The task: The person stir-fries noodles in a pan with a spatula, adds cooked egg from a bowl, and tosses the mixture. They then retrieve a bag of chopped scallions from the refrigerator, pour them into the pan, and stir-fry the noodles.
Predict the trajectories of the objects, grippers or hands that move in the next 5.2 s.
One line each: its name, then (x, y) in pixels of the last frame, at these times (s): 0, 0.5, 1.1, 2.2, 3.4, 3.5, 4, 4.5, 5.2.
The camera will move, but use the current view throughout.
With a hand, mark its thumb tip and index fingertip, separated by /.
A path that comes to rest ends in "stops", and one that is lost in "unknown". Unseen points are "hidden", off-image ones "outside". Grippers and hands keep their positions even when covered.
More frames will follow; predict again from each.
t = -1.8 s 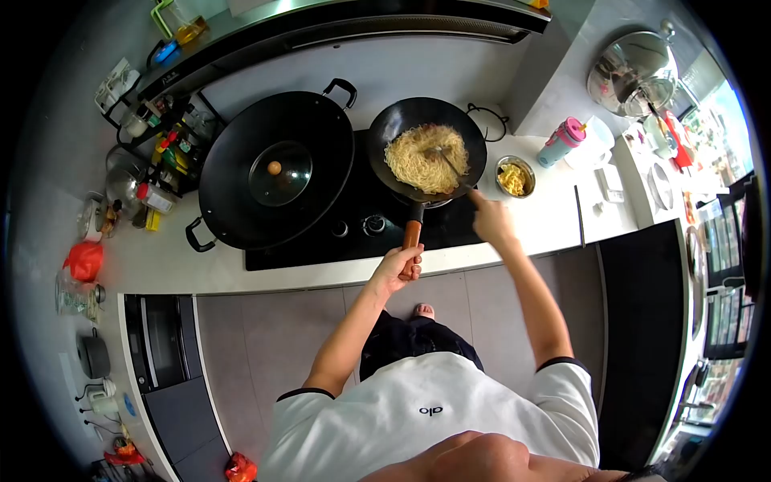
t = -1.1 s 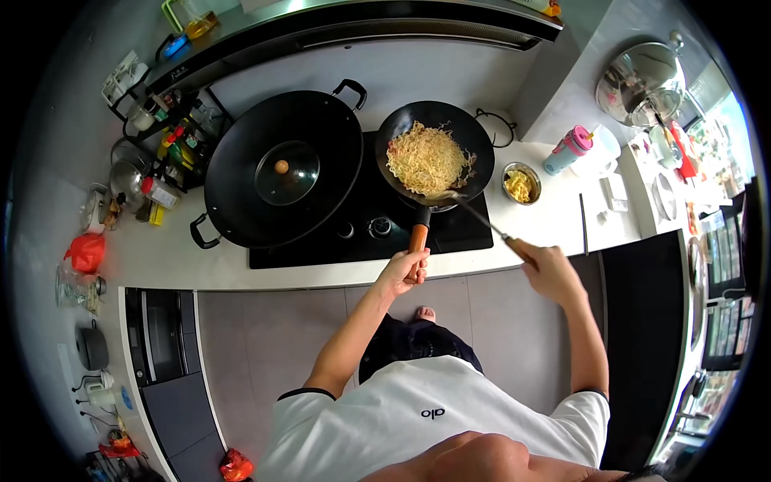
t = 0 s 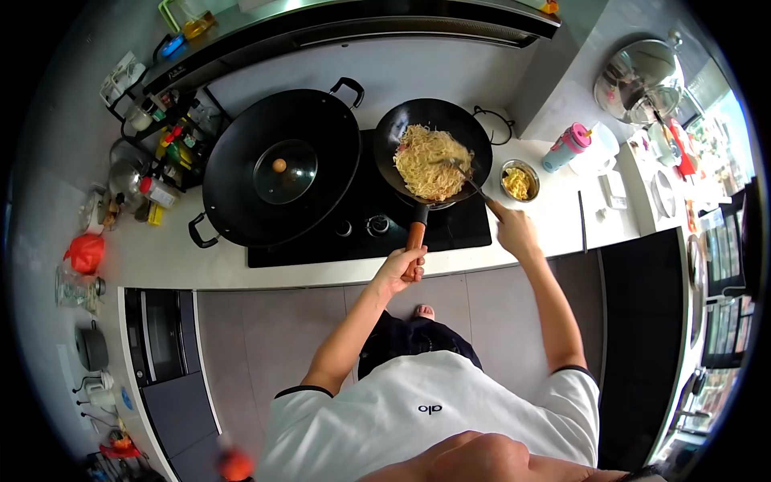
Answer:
metal spatula with wooden handle: (477, 189) (453, 186) (478, 165) (485, 169) (455, 178) (464, 205) (468, 212) (450, 182) (500, 188)
left hand: (425, 247)/(421, 253) (425, 247)/(422, 252) (424, 249)/(423, 250) (422, 249)/(422, 250) (423, 248)/(421, 251) (423, 247)/(422, 250) (422, 248)/(422, 250) (423, 247)/(419, 249) (466, 218)/(452, 207)
right hand: (500, 222)/(489, 200) (474, 219)/(465, 199) (514, 197)/(499, 178) (507, 199)/(499, 194) (479, 216)/(471, 192) (492, 242)/(482, 215) (491, 250)/(481, 226) (473, 224)/(466, 199) (532, 223)/(527, 200)

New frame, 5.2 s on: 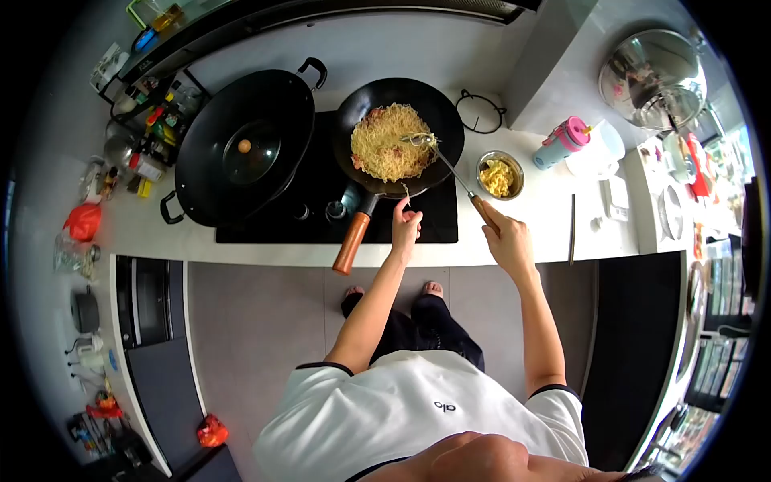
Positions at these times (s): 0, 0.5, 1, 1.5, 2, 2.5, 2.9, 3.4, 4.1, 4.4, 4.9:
small black frying pan with wooden handle: (398, 139) (398, 139) (398, 139) (398, 139) (398, 139) (393, 137) (399, 135) (405, 135) (401, 137) (392, 137) (382, 134)
metal spatula with wooden handle: (460, 182) (483, 192) (435, 173) (436, 177) (436, 177) (436, 177) (436, 177) (436, 177) (441, 165) (473, 123) (436, 171)
small steel bowl: (500, 176) (500, 176) (500, 176) (500, 176) (503, 148) (422, 91) (492, 122) (511, 185) stops
left hand: (422, 212)/(411, 198) (383, 171)/(381, 165) (409, 217)/(397, 209) (410, 221)/(407, 215) (362, 250)/(365, 249) (321, 249)/(334, 242) (330, 237)/(350, 238) (341, 234)/(353, 240) stops
right hand: (488, 228)/(484, 200) (527, 219)/(510, 198) (475, 205)/(462, 182) (489, 197)/(487, 196) (519, 161)/(517, 162) (437, 107)/(425, 80) (510, 138)/(506, 137) (524, 199)/(521, 201) (488, 200)/(472, 174) (507, 149)/(501, 151) (451, 184)/(443, 179)

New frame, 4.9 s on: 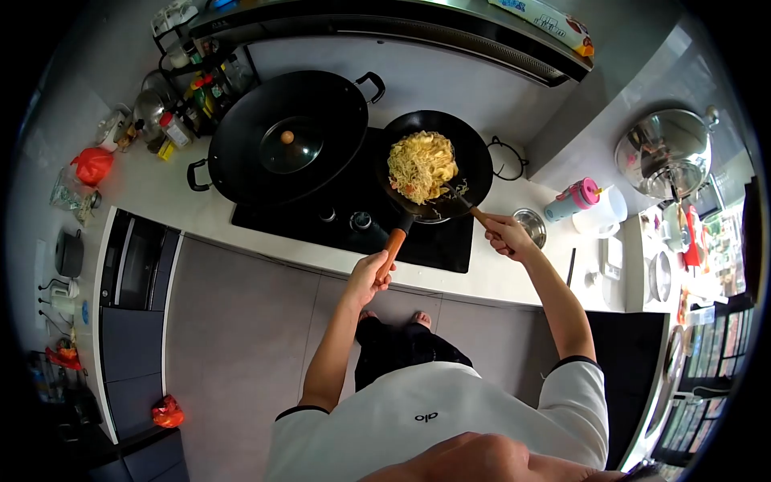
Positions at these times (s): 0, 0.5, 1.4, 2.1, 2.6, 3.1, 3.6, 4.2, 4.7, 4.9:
metal spatula with wooden handle: (472, 208) (493, 191) (472, 157) (479, 143) (471, 160) (477, 188) (489, 174) (458, 169) (462, 155) (481, 164)
right hand: (489, 222)/(480, 216) (521, 221)/(511, 211) (500, 169)/(495, 169) (516, 147)/(508, 145) (491, 160)/(500, 162) (493, 185)/(509, 187) (516, 184)/(522, 191) (483, 170)/(487, 169) (482, 158)/(494, 165) (499, 167)/(505, 183)

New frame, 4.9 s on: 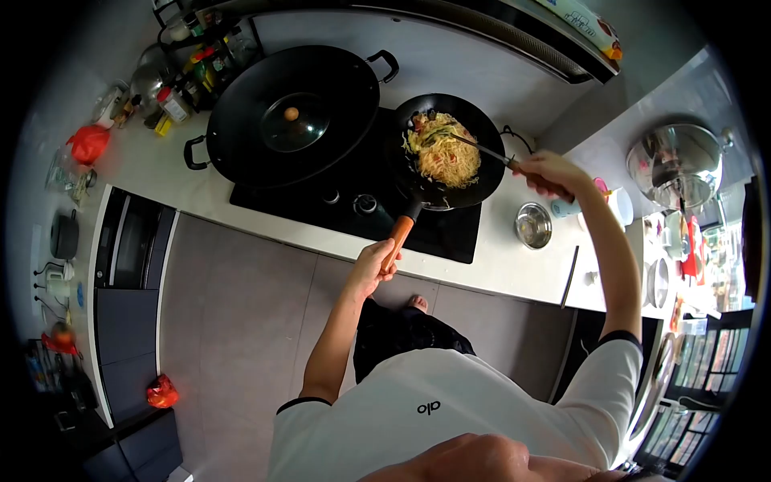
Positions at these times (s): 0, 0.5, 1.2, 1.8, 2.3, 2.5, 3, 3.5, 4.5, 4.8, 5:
metal spatula with wooden handle: (499, 157) (504, 192) (506, 213) (496, 182) (490, 184) (528, 185) (513, 187) (507, 187) (529, 238) (492, 275) (487, 265)
right hand: (520, 164)/(524, 180) (521, 215)/(514, 215) (523, 232)/(523, 226) (516, 203)/(519, 201) (513, 201)/(516, 198) (559, 196)/(556, 203) (540, 196)/(537, 203) (530, 200)/(535, 211) (565, 259)/(549, 265) (525, 291)/(510, 300) (516, 280)/(500, 287)

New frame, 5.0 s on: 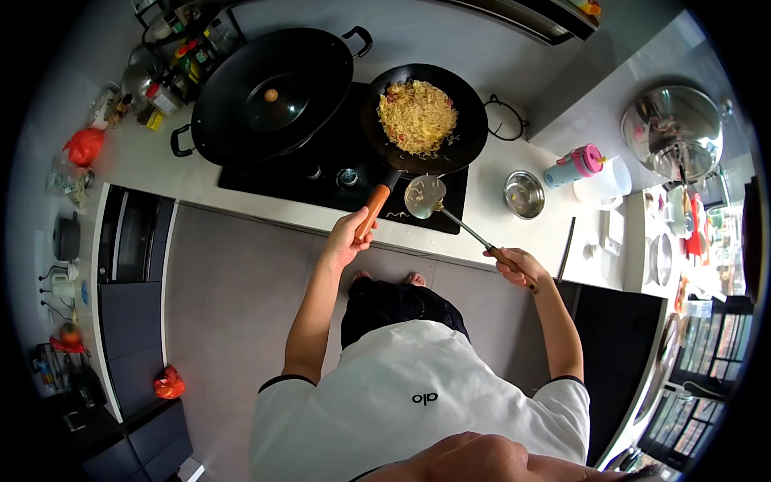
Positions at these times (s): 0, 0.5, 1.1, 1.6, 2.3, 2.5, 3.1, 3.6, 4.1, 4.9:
metal spatula with wooden handle: (472, 233) (497, 198) (494, 256) (497, 185) (458, 132) (434, 157) (448, 147) (443, 171) (460, 183) (493, 171)
left hand: (364, 207)/(374, 216) (363, 207)/(374, 216) (380, 230)/(381, 230) (369, 201)/(387, 206) stops
right hand: (504, 248)/(488, 256) (527, 228)/(507, 229) (520, 291)/(502, 291) (516, 226)/(518, 211) (471, 157)/(472, 154) (454, 196)/(455, 182) (464, 179)/(466, 168) (461, 195)/(459, 186) (484, 208)/(478, 200) (524, 201)/(515, 188)

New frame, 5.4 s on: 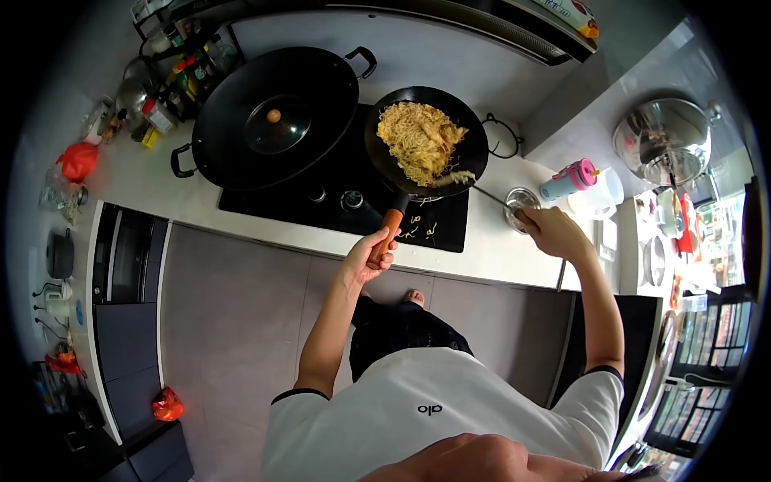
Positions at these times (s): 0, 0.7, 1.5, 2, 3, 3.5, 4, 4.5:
small black frying pan with wooden handle: (425, 143) (425, 142) (425, 138) (429, 137) (428, 139) (429, 139) (435, 141) (444, 144)
metal spatula with wooden handle: (496, 200) (471, 156) (452, 155) (454, 161) (475, 175) (443, 171) (482, 192) (539, 239)
right hand: (524, 220)/(521, 215) (496, 182)/(493, 178) (490, 173)/(484, 165) (471, 194)/(473, 176) (496, 206)/(496, 195) (458, 206)/(460, 195) (500, 234)/(500, 216) (541, 275)/(535, 265)

